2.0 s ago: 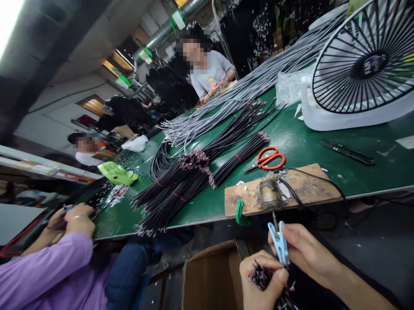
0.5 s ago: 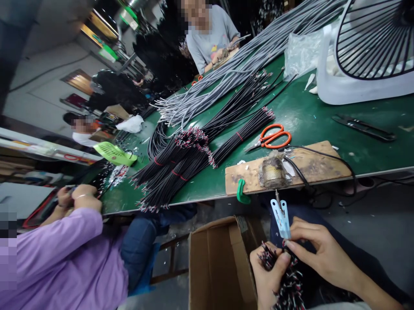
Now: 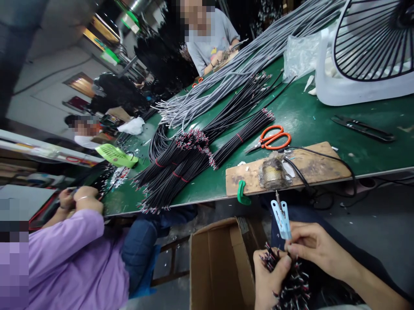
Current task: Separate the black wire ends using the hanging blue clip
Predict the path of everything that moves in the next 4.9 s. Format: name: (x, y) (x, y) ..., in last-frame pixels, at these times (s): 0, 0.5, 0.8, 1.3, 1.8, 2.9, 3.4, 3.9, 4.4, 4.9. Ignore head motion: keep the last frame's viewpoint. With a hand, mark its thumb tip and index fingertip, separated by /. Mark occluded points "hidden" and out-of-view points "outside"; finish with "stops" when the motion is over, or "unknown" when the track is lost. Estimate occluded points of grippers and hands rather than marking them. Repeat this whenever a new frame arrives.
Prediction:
bundle of black wires with stripped ends: (278, 269) (269, 264) (277, 270) (277, 271) (268, 260) (278, 268) (269, 267) (269, 260) (279, 262) (282, 266)
right hand: (284, 248)/(286, 254) (287, 250)/(286, 256) (292, 248)/(292, 257) (288, 249)/(291, 252) (278, 202)/(273, 220) (285, 242)/(294, 253) (286, 208)/(275, 220) (290, 201)/(279, 218) (289, 252)/(293, 262) (279, 240)/(283, 250)

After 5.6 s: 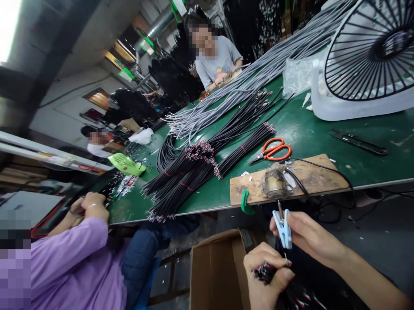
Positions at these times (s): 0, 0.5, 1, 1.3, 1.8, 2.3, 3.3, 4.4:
bundle of black wires with stripped ends: (272, 278) (273, 266) (288, 281) (284, 284) (282, 282) (283, 282) (279, 286) (281, 279)
left hand: (292, 270)/(288, 268) (293, 259)/(292, 262) unknown
right hand: (284, 214)/(274, 230) (290, 207)/(282, 228) (285, 250)/(294, 262) (290, 245)/(292, 258) (292, 252)/(291, 261) (290, 251)/(291, 265) (293, 256)/(296, 270) (289, 244)/(291, 252)

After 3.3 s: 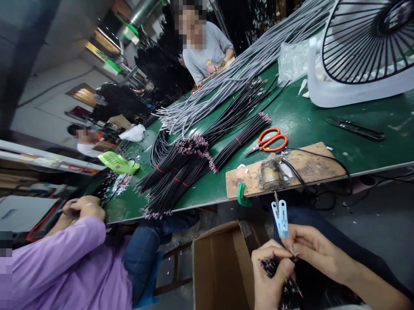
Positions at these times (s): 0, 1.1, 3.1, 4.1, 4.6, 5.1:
bundle of black wires with stripped ends: (277, 274) (279, 267) (272, 264) (285, 264) (275, 263) (279, 267)
left hand: (290, 260)/(292, 257) (288, 253)/(286, 255) (289, 249)/(291, 251) (289, 249)/(280, 250) unknown
right hand: (290, 245)/(293, 257) (286, 233)/(288, 241) (298, 214)/(285, 230) (285, 240)/(287, 249) (285, 239)/(283, 249) (290, 243)/(292, 254)

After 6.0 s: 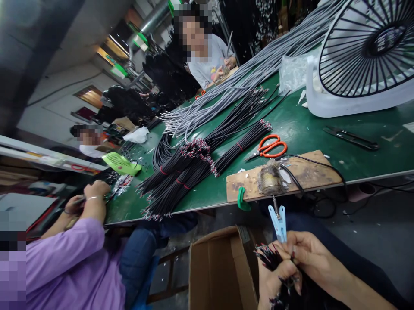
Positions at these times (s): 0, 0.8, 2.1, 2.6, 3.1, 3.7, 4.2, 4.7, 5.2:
bundle of black wires with stripped ends: (276, 267) (267, 261) (277, 277) (272, 279) (275, 280) (274, 278) (269, 277) (268, 260) (269, 271)
left hand: (289, 263)/(290, 270) (288, 248)/(288, 256) (286, 266)/(287, 270) (281, 268)/(282, 274) (288, 264)/(281, 279) (286, 264)/(285, 274) (289, 268)/(289, 272) (288, 250)/(287, 254) (284, 261)/(286, 267)
right hand: (291, 250)/(293, 260) (283, 204)/(271, 224) (284, 243)/(289, 256) (287, 250)/(286, 260) (288, 255)/(290, 264) (288, 252)/(287, 258) (285, 218)/(274, 232) (278, 206)/(270, 223) (283, 234)/(278, 242)

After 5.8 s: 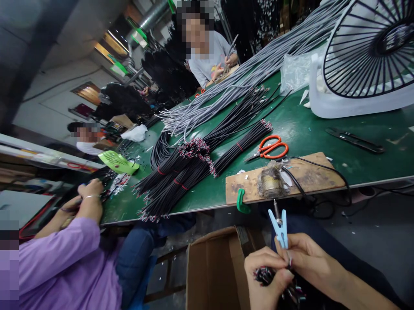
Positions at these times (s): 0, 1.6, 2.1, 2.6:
bundle of black wires with stripped ends: (272, 281) (280, 273) (281, 274) (278, 278)
right hand: (285, 251)/(284, 262) (281, 240)/(287, 256) (284, 243)/(290, 257) (289, 255)/(290, 268)

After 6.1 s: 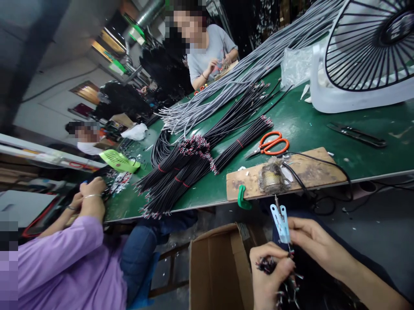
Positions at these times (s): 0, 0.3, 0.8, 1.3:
right hand: (285, 229)/(288, 243) (275, 212)/(278, 228) (292, 207)/(281, 224) (290, 247)/(294, 256)

